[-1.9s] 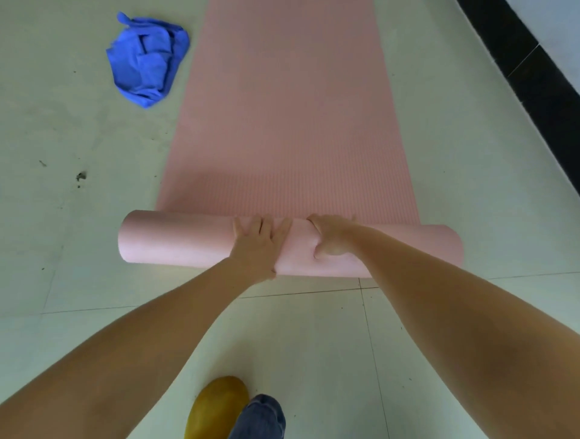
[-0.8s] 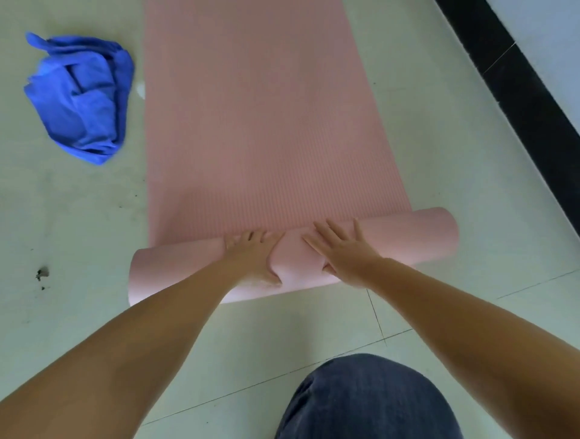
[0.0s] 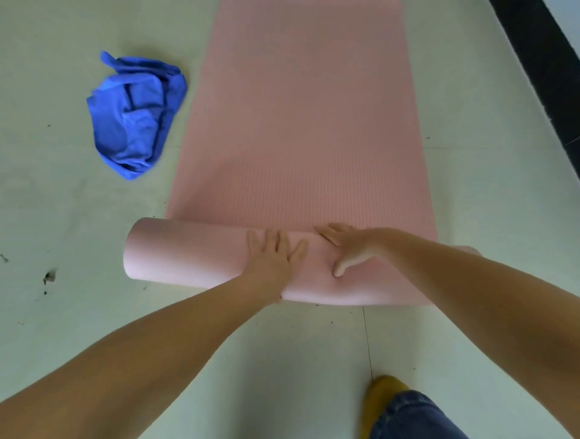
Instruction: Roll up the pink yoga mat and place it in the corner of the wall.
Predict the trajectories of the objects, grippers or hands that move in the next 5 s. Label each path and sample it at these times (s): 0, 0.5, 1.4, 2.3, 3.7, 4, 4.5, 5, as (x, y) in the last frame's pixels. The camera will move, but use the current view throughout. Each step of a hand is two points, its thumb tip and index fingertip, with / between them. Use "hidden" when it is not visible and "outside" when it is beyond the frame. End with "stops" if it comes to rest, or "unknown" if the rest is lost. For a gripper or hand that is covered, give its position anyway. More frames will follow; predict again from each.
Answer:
pink yoga mat: (301, 177) (310, 155) (334, 95) (312, 69) (312, 68) (312, 105) (316, 96) (315, 82)
left hand: (281, 295)/(301, 233) (290, 243)/(302, 196) (295, 184)/(300, 147) (312, 134)/(313, 103) (290, 151)/(313, 93) (306, 164)/(329, 116) (325, 132)/(335, 83) (315, 117)/(329, 55)
right hand: (334, 272)/(316, 224) (334, 268)/(332, 212) (359, 222)/(346, 159) (352, 175)/(344, 106) (339, 126)/(331, 80) (351, 152)/(328, 129) (376, 113)/(371, 100) (383, 67)/(394, 44)

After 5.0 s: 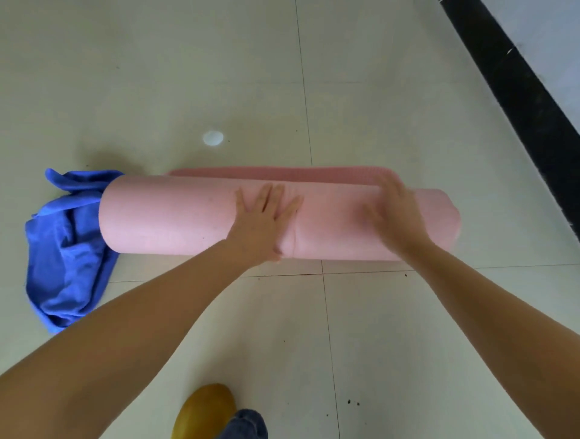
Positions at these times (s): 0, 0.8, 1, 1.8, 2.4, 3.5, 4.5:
left hand: (286, 254)/(298, 190) (299, 223)/(299, 174) (305, 223)/(298, 177) unknown
right hand: (365, 202)/(377, 172) (435, 220)/(435, 234) (453, 219)/(460, 234) unknown

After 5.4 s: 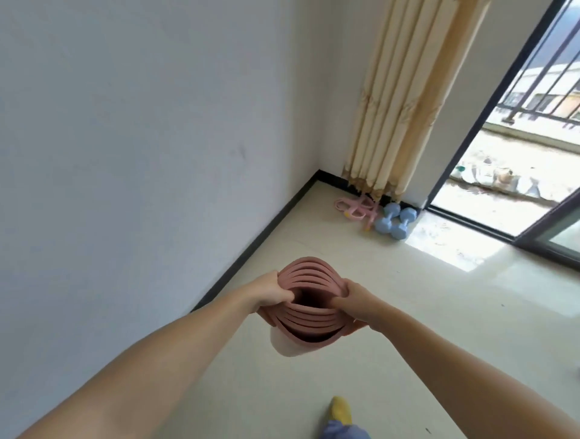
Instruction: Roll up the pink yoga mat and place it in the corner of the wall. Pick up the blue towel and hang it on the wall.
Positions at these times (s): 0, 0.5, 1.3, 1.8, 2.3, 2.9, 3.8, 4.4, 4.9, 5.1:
pink yoga mat: (308, 306) (376, 205) (348, 134) (332, 131) (330, 134) (333, 124) (351, 103) (351, 103) hidden hidden
left hand: (295, 299)/(296, 286) (377, 180)/(373, 179) (346, 104)/(342, 106) (329, 106)/(323, 105) (330, 114)/(324, 112) (329, 94)/(324, 95) (327, 75)/(318, 65) (346, 143)/(328, 140) outside outside
right hand: (328, 302)/(327, 289) (401, 178)/(400, 176) (361, 107)/(360, 109) (342, 108)/(343, 111) (339, 115)/(339, 111) (344, 94)/(342, 97) (342, 68)/(334, 64) (339, 118)/(320, 121) (488, 294)/(477, 312) (524, 372)/(524, 409)

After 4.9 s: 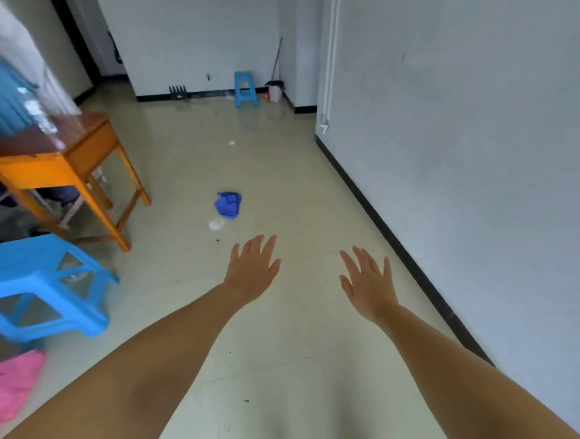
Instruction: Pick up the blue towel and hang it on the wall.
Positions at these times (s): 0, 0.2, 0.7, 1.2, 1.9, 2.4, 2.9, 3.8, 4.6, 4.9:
blue towel: (228, 205) (228, 205) (228, 205) (228, 205) (228, 205) (228, 205) (229, 202) (217, 127) (239, 112) (235, 128)
left hand: (276, 257)/(272, 232) (238, 251)/(233, 229) (219, 184)/(215, 174) (184, 159)/(181, 155) (207, 157)/(207, 156) (222, 207)/(223, 205) (227, 211)/(227, 211) (213, 107)/(209, 109) (241, 91)/(234, 89) (247, 111)/(240, 110)
right hand: (342, 273)/(343, 248) (302, 254)/(300, 232) (266, 186)/(265, 176) (218, 158)/(218, 153) (226, 157)/(227, 157) (231, 208)/(231, 209) (231, 210)/(232, 212) (218, 108)/(222, 110) (247, 95)/(247, 101) (244, 119)/(238, 125)

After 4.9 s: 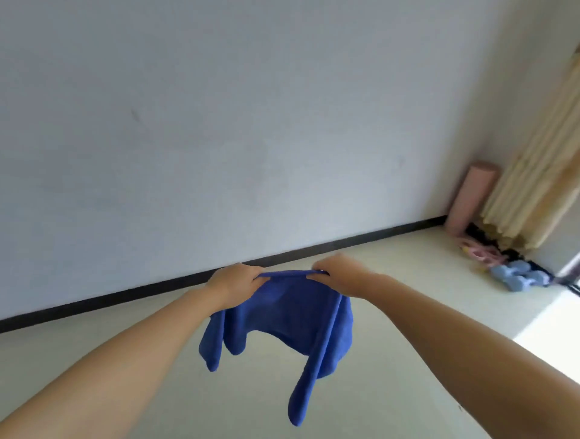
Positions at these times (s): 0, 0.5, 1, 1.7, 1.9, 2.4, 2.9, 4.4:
blue towel: (285, 317) (550, 316) (561, 233) (564, 146) (549, 117) (496, 49) (471, 14) (455, 50)
left hand: (267, 272)/(257, 289) (517, 258)/(501, 269) (566, 197)/(570, 198) (555, 114)/(551, 122) (539, 85)/(533, 94) (506, 4)/(498, 10) outside (450, 99)/(444, 94)
right hand: (308, 273)/(325, 284) (563, 267)/(573, 284) outside/(575, 193) (557, 117)/(558, 125) (544, 86)/(552, 91) (514, 8)/(511, 15) outside (449, 102)/(443, 99)

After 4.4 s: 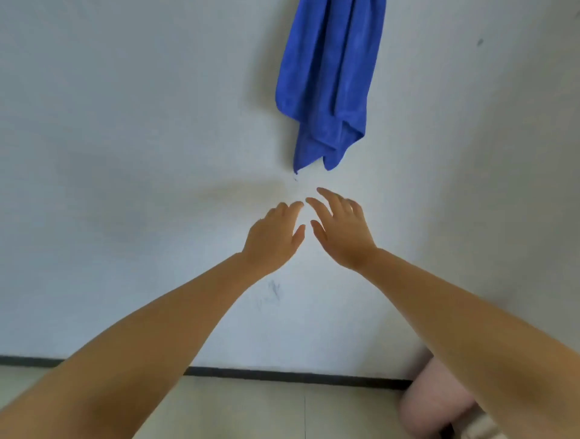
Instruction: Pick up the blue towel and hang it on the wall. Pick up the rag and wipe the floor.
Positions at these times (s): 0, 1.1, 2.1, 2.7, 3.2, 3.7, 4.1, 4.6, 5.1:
right hand: (315, 224)/(312, 206) outside unknown

